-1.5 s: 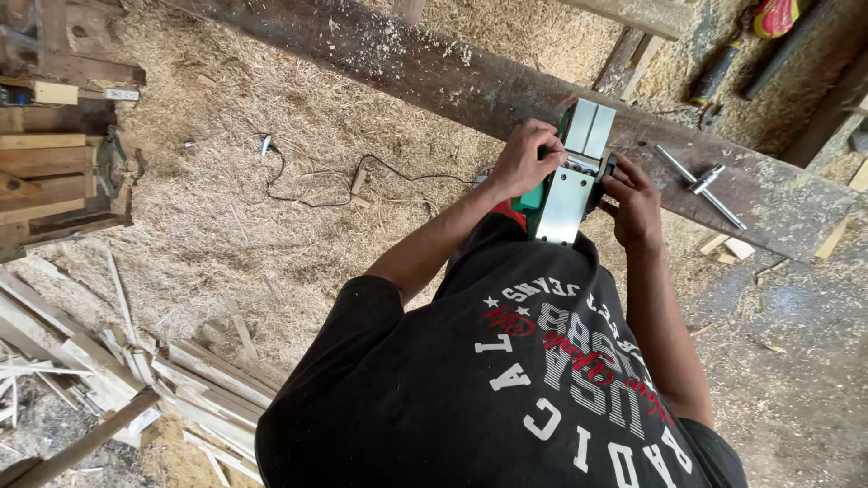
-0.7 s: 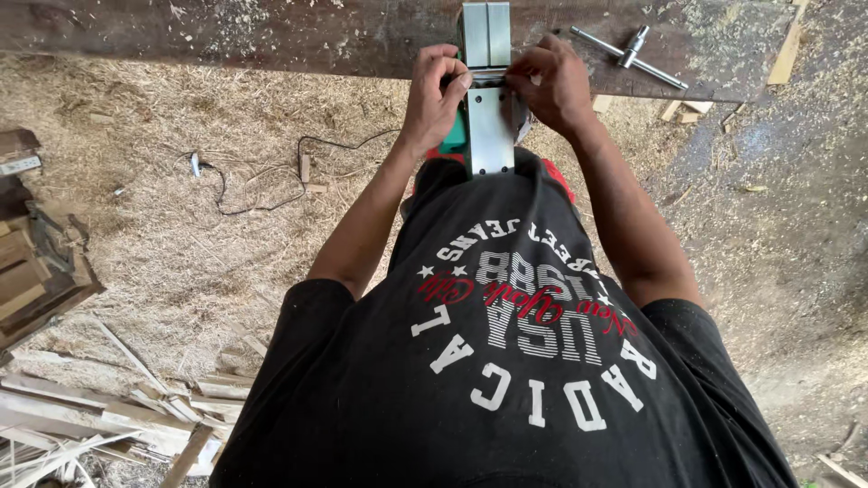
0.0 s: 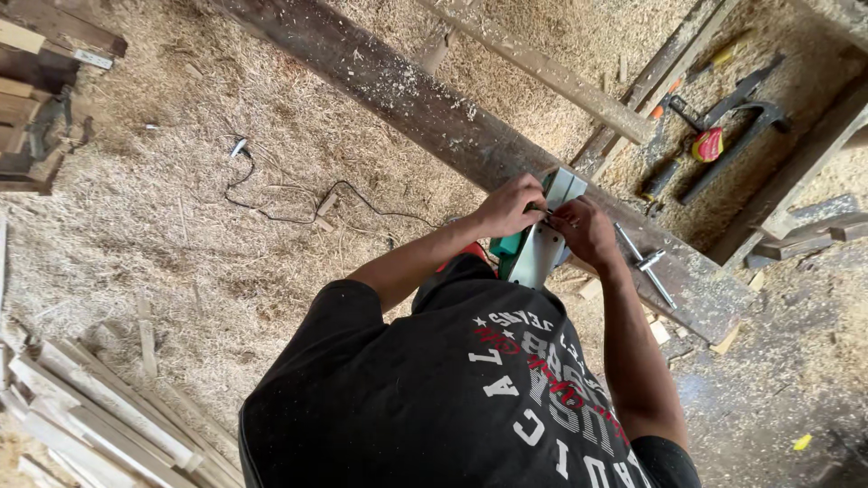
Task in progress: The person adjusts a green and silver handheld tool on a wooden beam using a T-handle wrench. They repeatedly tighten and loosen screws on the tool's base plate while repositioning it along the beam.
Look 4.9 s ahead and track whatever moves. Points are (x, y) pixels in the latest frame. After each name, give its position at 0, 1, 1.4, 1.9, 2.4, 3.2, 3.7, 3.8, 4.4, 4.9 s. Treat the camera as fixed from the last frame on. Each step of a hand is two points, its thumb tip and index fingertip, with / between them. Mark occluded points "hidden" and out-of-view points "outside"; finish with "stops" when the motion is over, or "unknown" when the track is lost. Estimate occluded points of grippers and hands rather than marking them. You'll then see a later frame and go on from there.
green and silver electric planer: (544, 230) (550, 230) (556, 222) (553, 224) (571, 217) (573, 232) (565, 213) (566, 208) (573, 212) (577, 209)
left hand: (540, 217)/(538, 210) (545, 213)/(540, 211) (548, 205)/(545, 202) (547, 207)/(542, 205) (565, 197)/(563, 192) (575, 212)/(571, 203) (547, 203)/(553, 186) (549, 202)/(555, 184) (553, 212)/(559, 190) (558, 212)/(567, 188)
right hand: (551, 221)/(557, 218) (560, 223)/(569, 222) (574, 219)/(579, 218) (576, 222)/(581, 223) (585, 217)/(592, 220) (596, 229)/(602, 224) (593, 219)/(595, 204) (591, 218)/(593, 203) (596, 223)/(597, 208) (596, 228)/(598, 208)

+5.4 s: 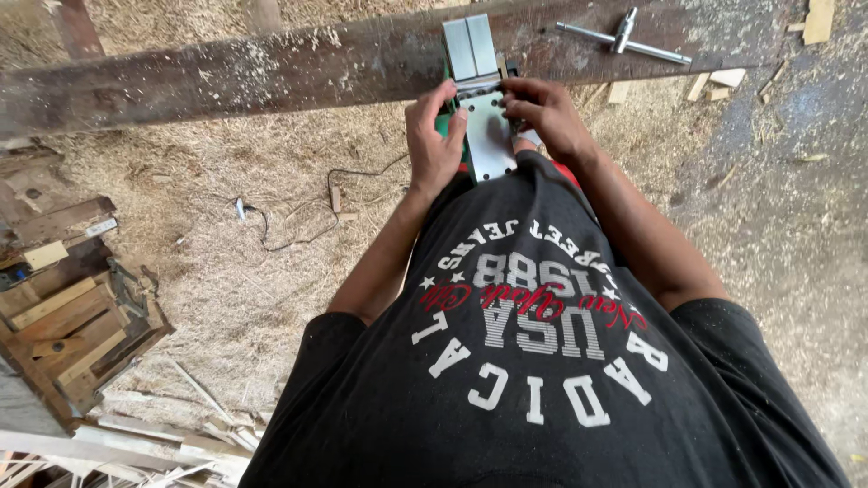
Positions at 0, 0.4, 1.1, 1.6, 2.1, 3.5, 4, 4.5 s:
green and silver electric planer: (480, 99) (474, 102) (473, 94) (477, 103) (478, 80) (490, 120) (484, 115) (481, 121)
left hand: (463, 104)/(450, 74) (453, 83)/(452, 75) (453, 81)/(456, 76) (460, 91)/(455, 95) (459, 79)/(450, 88) (476, 122)/(471, 121) (465, 107)/(440, 100) (462, 112)/(445, 93)
right hand: (508, 100)/(503, 78) (515, 79)/(516, 61) (495, 83)/(493, 73) (492, 86)/(495, 77) (490, 80)/(493, 69) unknown

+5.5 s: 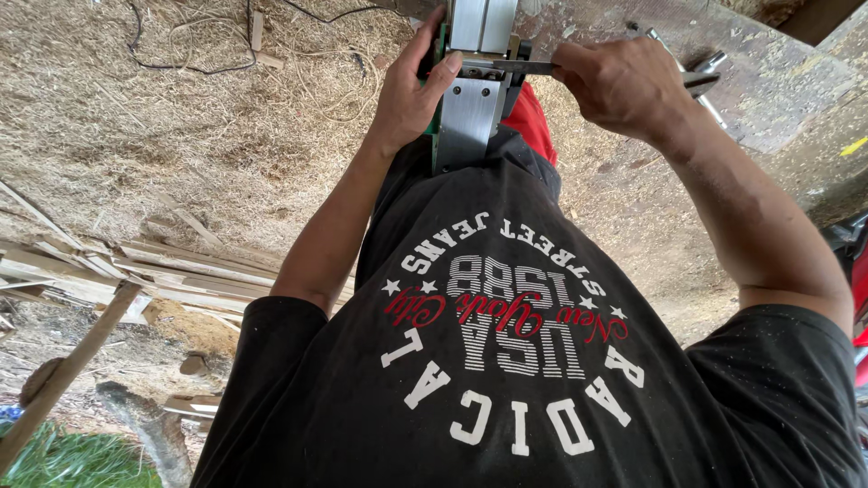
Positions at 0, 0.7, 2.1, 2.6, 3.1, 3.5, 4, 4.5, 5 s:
green and silver electric planer: (475, 79) (479, 81) (478, 81) (479, 72) (479, 67) (469, 68) (484, 69) (475, 53) (482, 55)
metal try square: (597, 73) (631, 76) (570, 103) (636, 110) (603, 95) (575, 82) (603, 118) (547, 65) (575, 75)
slotted metal planer blade holder: hidden hidden (483, 67) (478, 48) hidden hidden hidden outside outside
left hand: (456, 64)/(443, 11) (456, 62)/(445, 10) (454, 108)/(453, 66) (445, 39)/(441, 38) outside (470, 53)/outside (473, 55)/outside (469, 41)/(452, 37) (471, 50)/(458, 42)
right hand: (555, 77)/(568, 77) (519, 64)/(543, 76) (525, 88)/(542, 82) (632, 26)/(627, 28) unknown

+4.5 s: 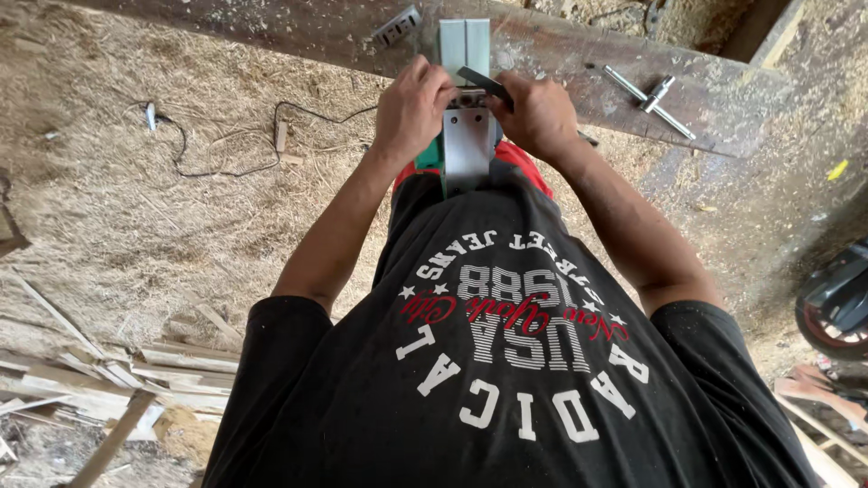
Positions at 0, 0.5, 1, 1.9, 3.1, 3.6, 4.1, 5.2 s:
green and silver electric planer: (465, 108) (470, 107) (471, 102) (475, 96) (474, 88) (477, 94) (468, 93) (487, 79)
metal try square: (522, 106) (544, 108) (544, 97) (516, 71) (516, 60) (511, 59) outside outside
left hand: (459, 93)/(445, 91) (459, 92)/(449, 86) (455, 92)/(458, 79) (459, 83)/(464, 77) (463, 81)/(459, 80) (462, 86)/(456, 77) (469, 86)/(463, 73) (447, 50)/(439, 47)
right hand: (493, 102)/(505, 100) (493, 93)/(495, 84) (484, 94)/(496, 85) (493, 85)/(508, 75) (495, 75)/(507, 71) (496, 79)/(509, 74) outside (618, 20)/(621, 4)

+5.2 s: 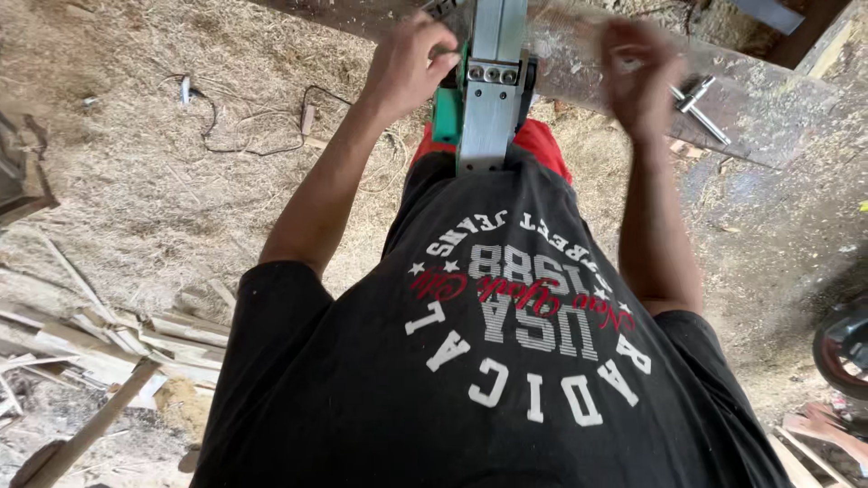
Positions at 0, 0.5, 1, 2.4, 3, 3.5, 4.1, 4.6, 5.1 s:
green and silver electric planer: (490, 84) (477, 94) (483, 114) (483, 125) (487, 71) (488, 76) stops
left hand: (455, 54)/(448, 51) (468, 71)/(449, 63) (466, 87)/(464, 87) (469, 86)/(472, 61) (466, 73)/(469, 38) (468, 76)/(471, 41) (463, 63)/(462, 43) (470, 64)/(466, 43) (479, 70)/(470, 38)
right hand: (611, 42)/(614, 27) (500, 85)/(497, 73) (502, 90)/(507, 83) (520, 85)/(518, 71) (518, 84)/(535, 53) (527, 92)/(543, 56) (525, 95)/(533, 63) (522, 90)/(544, 49) (527, 79)/(535, 48)

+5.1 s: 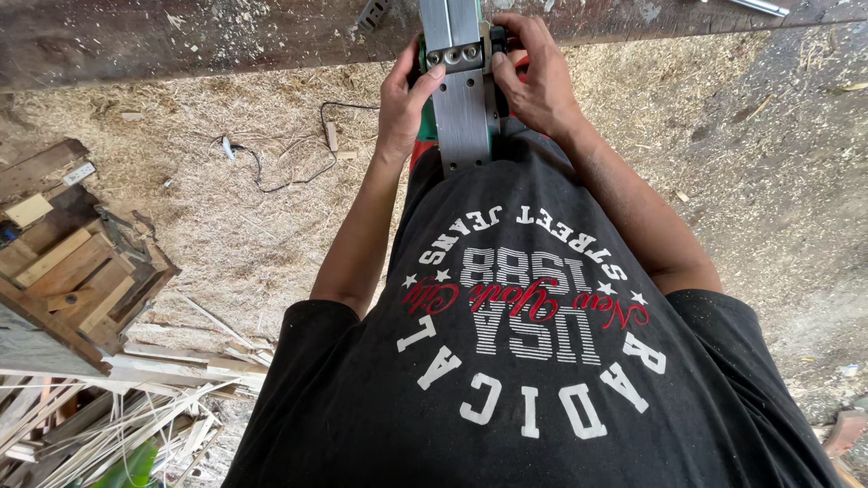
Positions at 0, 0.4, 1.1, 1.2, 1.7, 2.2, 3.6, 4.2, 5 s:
green and silver electric planer: (458, 75) (458, 75) (463, 74) (463, 75) (466, 77) (451, 73) (454, 71) (424, 55) hidden
steel T-handle wrench: (753, 4) (753, 4) (753, 4) (753, 4) (753, 4) outside (501, 5) outside hidden
left hand: (442, 74)/(430, 30) (439, 73)/(426, 26) (446, 75)/(424, 27) (447, 76)/(424, 27) (444, 61)/(416, 21) (438, 57)/(409, 19) (442, 44)/(422, 11) (96, 374)/(109, 341) (150, 393)/(153, 344)
right hand: (502, 56)/(499, 17) (498, 54)/(505, 2) (499, 26)/(499, 18) (499, 18)/(501, 17) (504, 21)/(509, 6) outside (472, 38)/(479, 36) (440, 24)/(446, 24) (425, 5)/(432, 3)

